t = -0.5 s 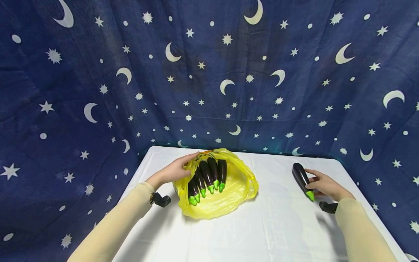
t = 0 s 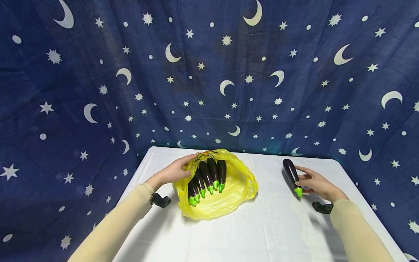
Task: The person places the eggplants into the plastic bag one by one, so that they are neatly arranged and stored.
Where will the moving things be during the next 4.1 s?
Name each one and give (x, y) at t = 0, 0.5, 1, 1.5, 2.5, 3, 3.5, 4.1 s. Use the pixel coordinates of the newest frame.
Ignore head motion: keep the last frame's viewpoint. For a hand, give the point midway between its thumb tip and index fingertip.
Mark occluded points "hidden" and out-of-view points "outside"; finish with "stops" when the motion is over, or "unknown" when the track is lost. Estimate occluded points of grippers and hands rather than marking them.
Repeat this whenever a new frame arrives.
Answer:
dark purple eggplant with green stem: (292, 177) (280, 174) (267, 172) (257, 172) (236, 182) (228, 179) stops
right hand: (298, 176) (287, 174) (274, 171) (264, 172) (242, 181) (233, 179) (231, 178) (232, 175)

